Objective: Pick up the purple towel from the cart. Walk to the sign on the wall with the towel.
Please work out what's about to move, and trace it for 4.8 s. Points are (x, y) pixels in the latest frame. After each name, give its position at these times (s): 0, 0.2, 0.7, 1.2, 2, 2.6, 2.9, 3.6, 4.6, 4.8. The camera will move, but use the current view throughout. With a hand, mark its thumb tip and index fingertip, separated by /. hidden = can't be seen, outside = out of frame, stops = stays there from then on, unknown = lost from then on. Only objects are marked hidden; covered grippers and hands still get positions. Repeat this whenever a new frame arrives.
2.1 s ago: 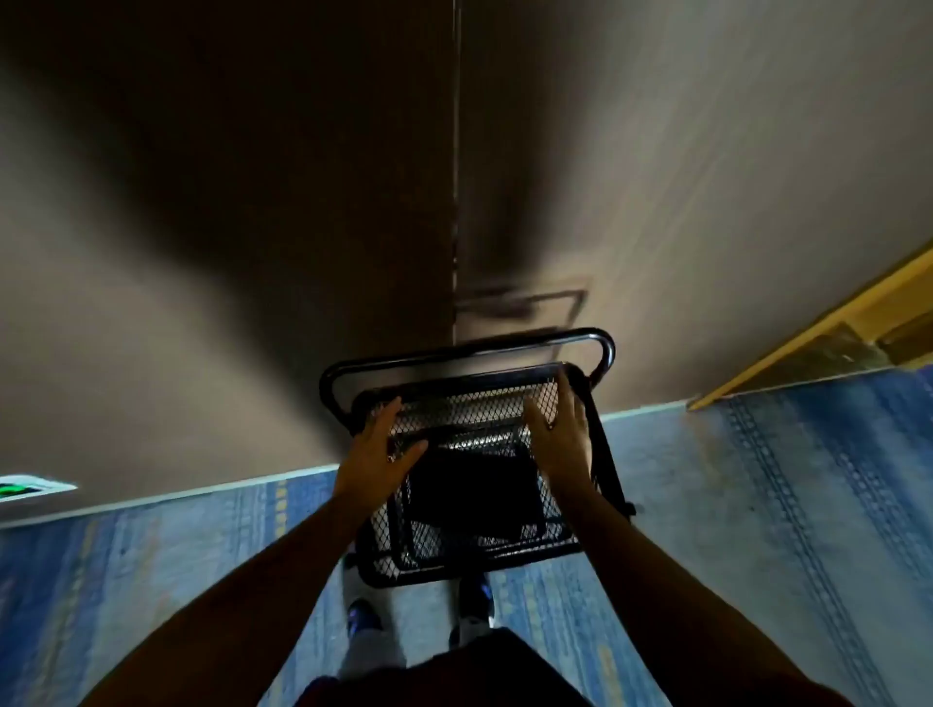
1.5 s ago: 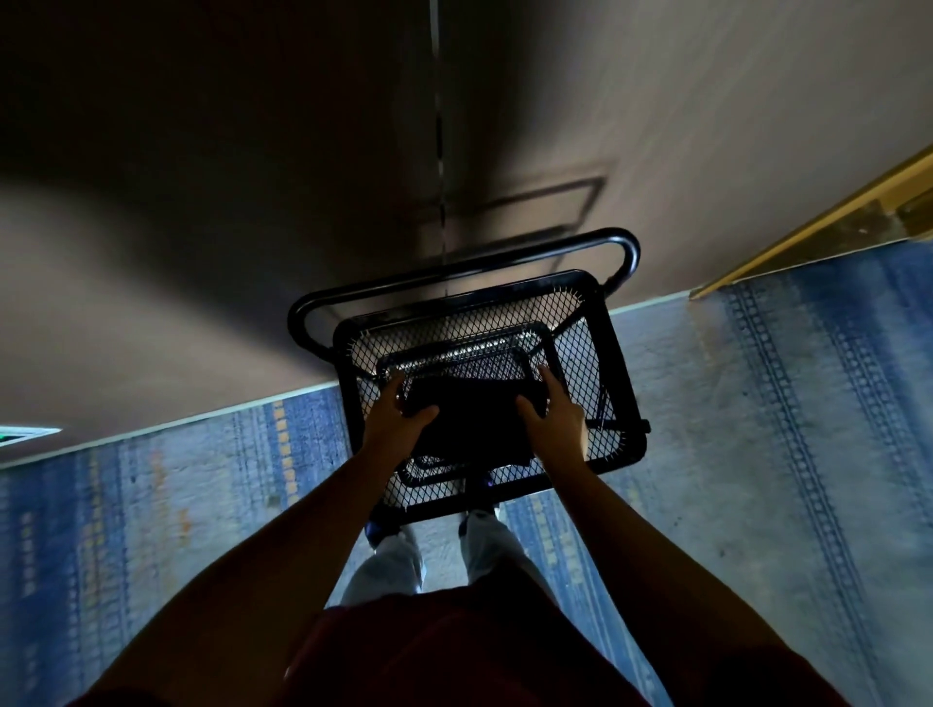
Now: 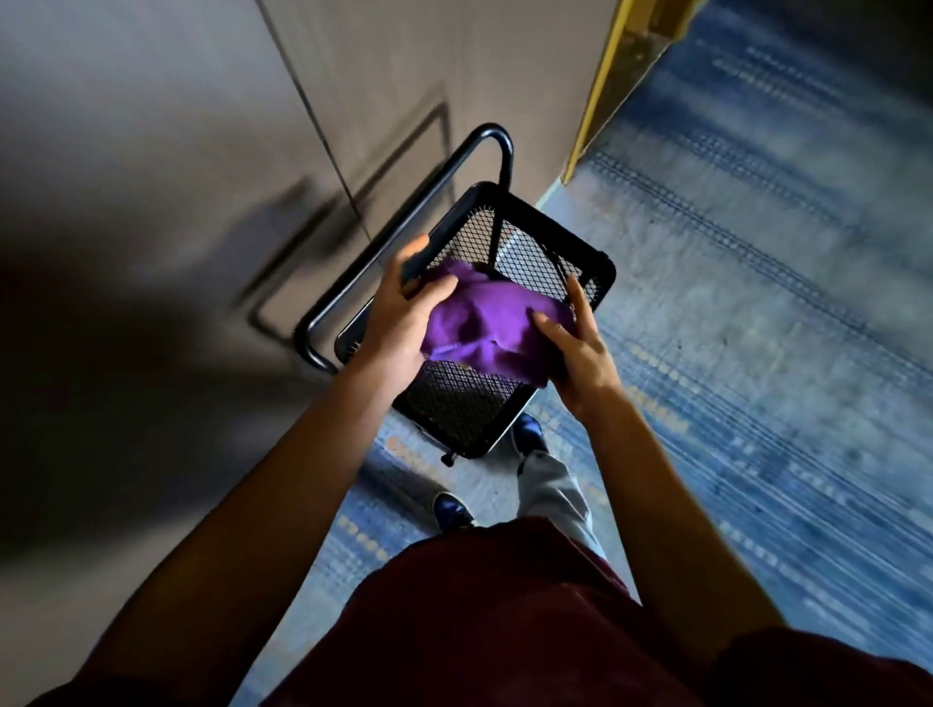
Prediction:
purple towel: (493, 324) (498, 336) (410, 335) (236, 645) outside outside outside outside outside outside
left hand: (454, 287)/(434, 244) (445, 302)/(424, 262) (364, 335)/(321, 294) (200, 692)/(175, 668) outside outside outside outside outside outside
right hand: (531, 321)/(563, 280) (542, 326)/(553, 286) (463, 278)/(445, 251) (252, 503)/(191, 523) outside outside outside outside outside outside

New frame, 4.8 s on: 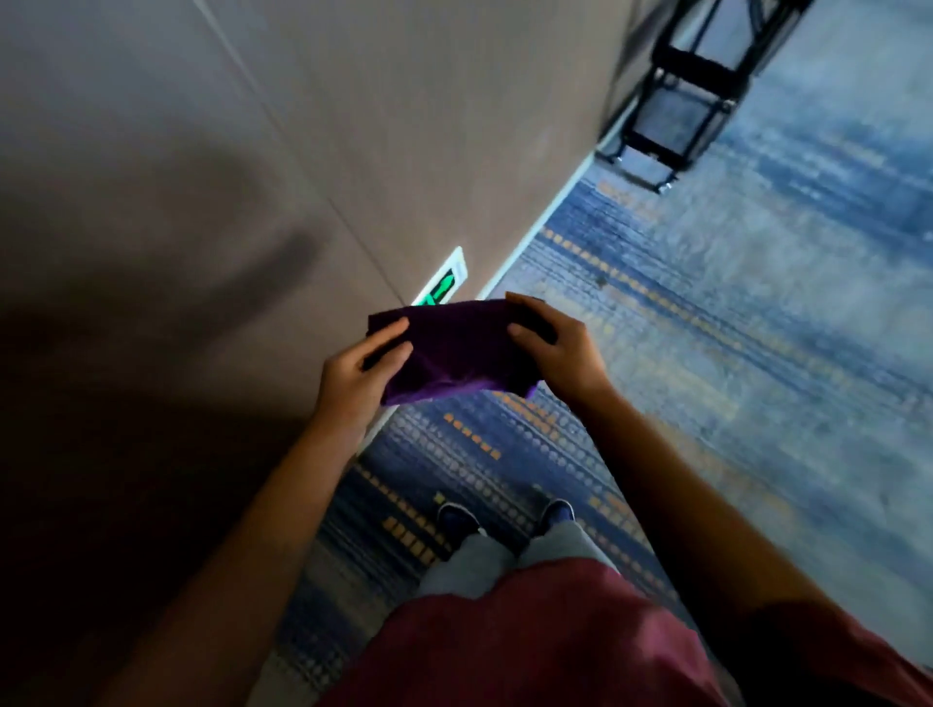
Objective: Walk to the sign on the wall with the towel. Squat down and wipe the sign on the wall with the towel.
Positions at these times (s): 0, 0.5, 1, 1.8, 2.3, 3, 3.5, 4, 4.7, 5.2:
purple towel: (459, 350) (543, 395) (494, 366) (482, 360) (477, 361) (484, 381) (477, 370) (479, 374) (464, 393) (443, 363)
left hand: (410, 347)/(408, 319) (513, 378)/(516, 349) (474, 334)/(489, 315) (462, 347)/(473, 336) (455, 354)/(465, 345) (473, 381)/(481, 353) (475, 366)/(477, 335) (481, 363)/(480, 332) (465, 380)/(468, 351) (444, 343)/(447, 322)
right hand: (511, 332)/(507, 299) (586, 406)/(603, 376) (525, 399)/(549, 385) (497, 377)/(513, 363) (498, 374)/(511, 358) (499, 364)/(500, 351) (508, 354)/(517, 343) (482, 373)/(498, 352) (472, 384)/(499, 360) (442, 364)/(472, 336)

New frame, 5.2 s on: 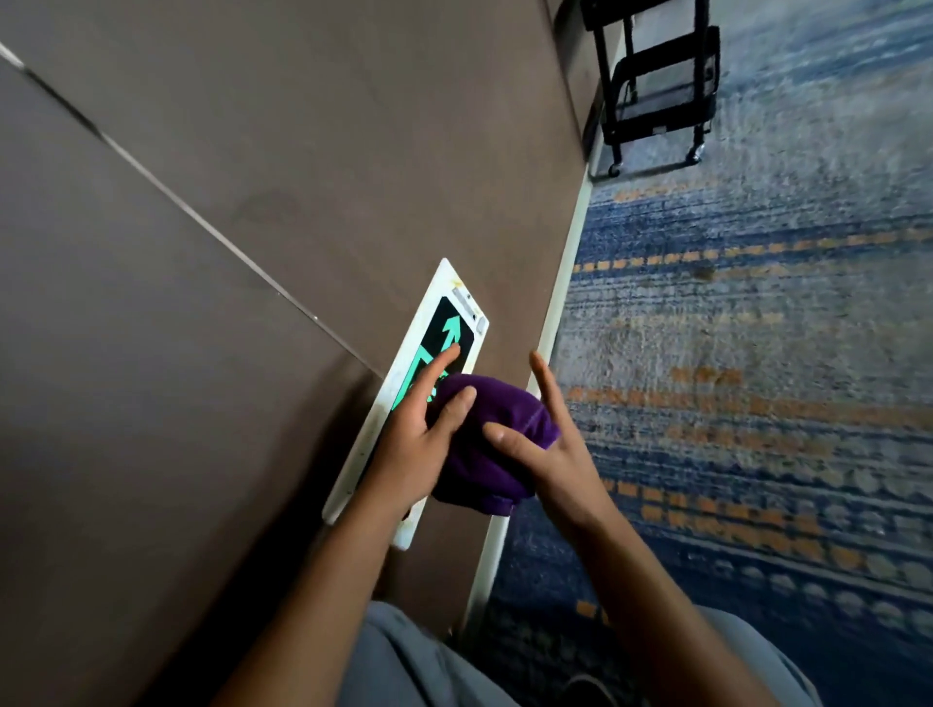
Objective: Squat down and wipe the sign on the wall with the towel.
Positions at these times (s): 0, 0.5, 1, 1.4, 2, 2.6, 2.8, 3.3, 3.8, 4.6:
purple towel: (488, 442) (489, 386) (527, 323) (509, 273) (492, 308) (488, 303) (479, 297) (458, 289) (469, 275) (475, 271)
left hand: (470, 392)/(459, 348) (475, 328)/(468, 291) (472, 280)/(484, 215) (435, 296)/(445, 221) (415, 308)/(448, 224) (408, 302)/(429, 218) stops
right hand: (481, 436)/(528, 355) (492, 370)/(532, 318) (529, 326)/(540, 295) (510, 274)/(521, 240) (479, 306)/(506, 290) (481, 315)/(493, 286) (472, 307)/(484, 279) (443, 309)/(467, 268) (462, 267)/(466, 245) (481, 275)/(488, 245)

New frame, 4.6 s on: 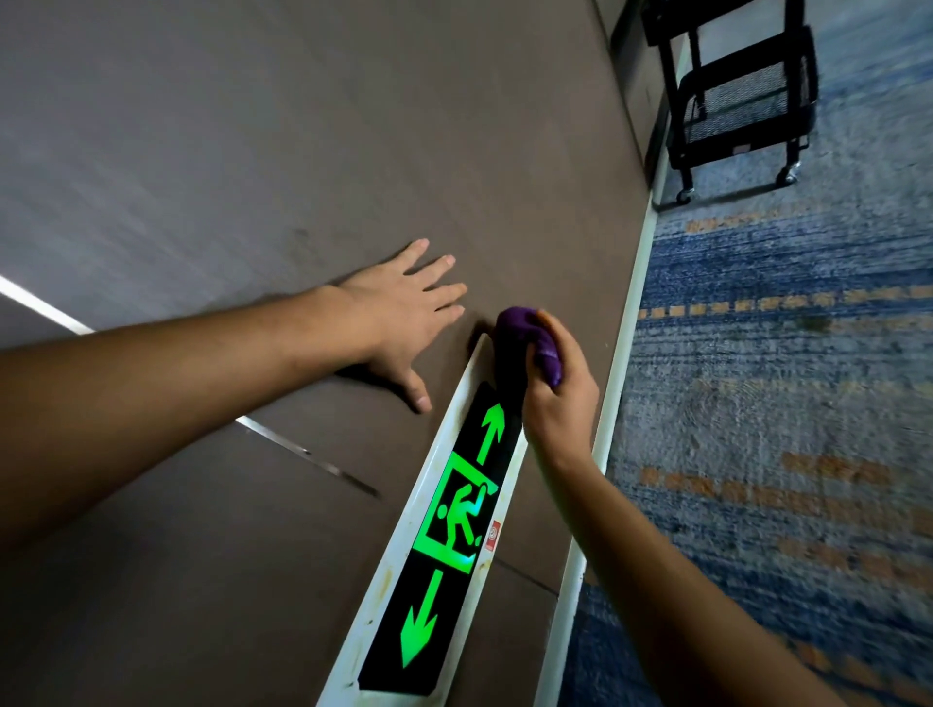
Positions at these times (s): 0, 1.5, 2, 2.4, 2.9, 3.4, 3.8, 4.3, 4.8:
purple towel: (522, 353) (474, 430) (505, 377) (453, 445) (434, 485) (456, 442) (426, 535) (475, 483) (387, 636)
left hand: (432, 402)/(462, 293) (399, 422)/(444, 322) (388, 428)/(423, 326) (379, 445)/(423, 336) (357, 491)/(394, 370) (353, 501)/(395, 381) (356, 510)/(398, 388) (341, 542)/(393, 397) (344, 545)/(398, 403)
right hand: (531, 358)/(539, 319) (463, 465)/(466, 402) (494, 403)/(515, 346) (448, 487)/(454, 405) (435, 531)/(430, 448) (452, 475)/(464, 411) (416, 578)/(427, 502) (467, 508)/(487, 446) (387, 706)/(374, 596)

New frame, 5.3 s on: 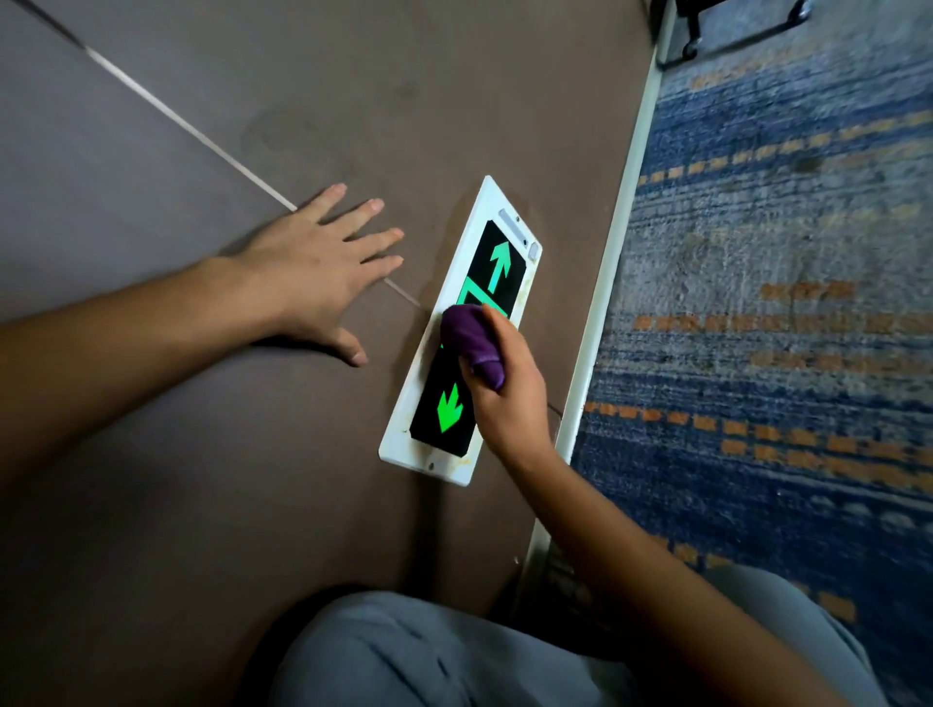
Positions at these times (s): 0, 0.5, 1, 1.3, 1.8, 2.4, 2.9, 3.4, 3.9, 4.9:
purple towel: (472, 346) (416, 444) (434, 419) (422, 464) (454, 457) (450, 485) (474, 461) (470, 481) (536, 402) (488, 461)
left hand: (372, 356)/(402, 243) (375, 360)/(405, 245) (360, 395)/(394, 270) (355, 402)/(400, 293) (359, 415)/(406, 321) (358, 415)/(407, 321) (361, 415)/(409, 322) (366, 417)/(411, 324) (391, 383)/(422, 301) (403, 351)/(433, 279)
right hand: (467, 372)/(481, 313) (418, 487)/(398, 421) (447, 451)/(438, 380) (430, 497)/(410, 442) (475, 491)/(452, 425) (459, 526)/(426, 480) (490, 496)/(470, 435) (484, 524)/(459, 473) (533, 415)/(543, 366) (482, 492)/(480, 439)

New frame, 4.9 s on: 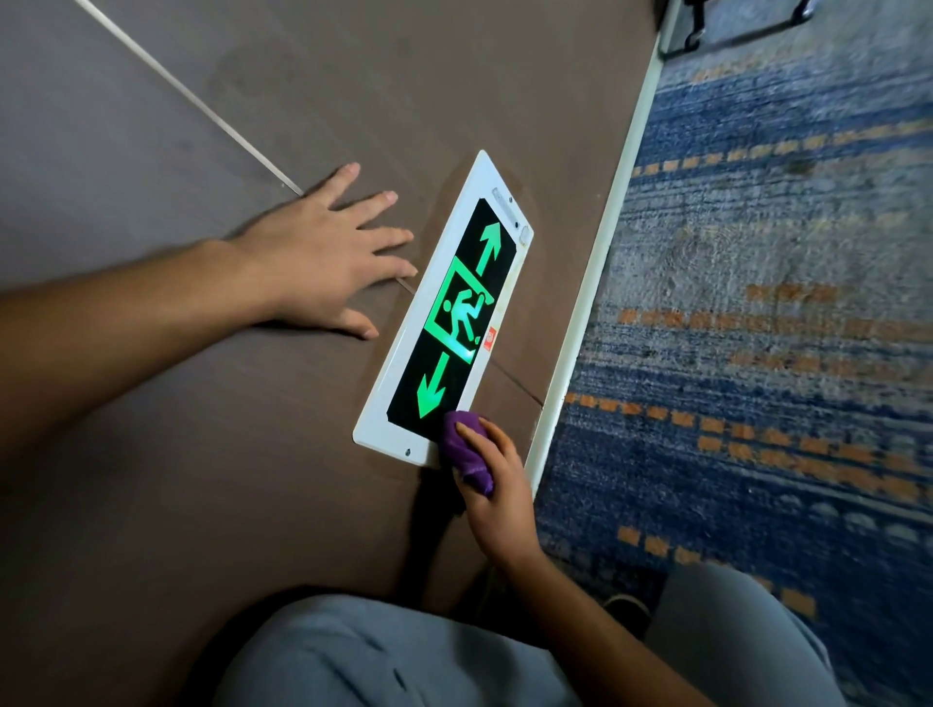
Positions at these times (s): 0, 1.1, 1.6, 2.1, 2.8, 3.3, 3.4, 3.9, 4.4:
purple towel: (466, 449) (462, 459) (530, 400) (550, 284) (531, 262) (502, 337) (499, 349) (551, 296) (497, 356)
left hand: (383, 331)/(419, 256) (375, 341)/(419, 267) (402, 331)/(434, 255) (439, 279)/(484, 192) (415, 256)/(471, 172) (407, 269)/(458, 189) (406, 269)/(456, 192) (405, 278)/(452, 207) (406, 277)/(453, 204)
right hand: (459, 480)/(459, 426) (460, 491)/(453, 440) (530, 404)/(529, 362) (551, 283)/(556, 247) (533, 266)/(535, 238) (498, 360)/(498, 319) (498, 371)/(495, 331) (548, 297)/(559, 265) (492, 378)/(500, 328)

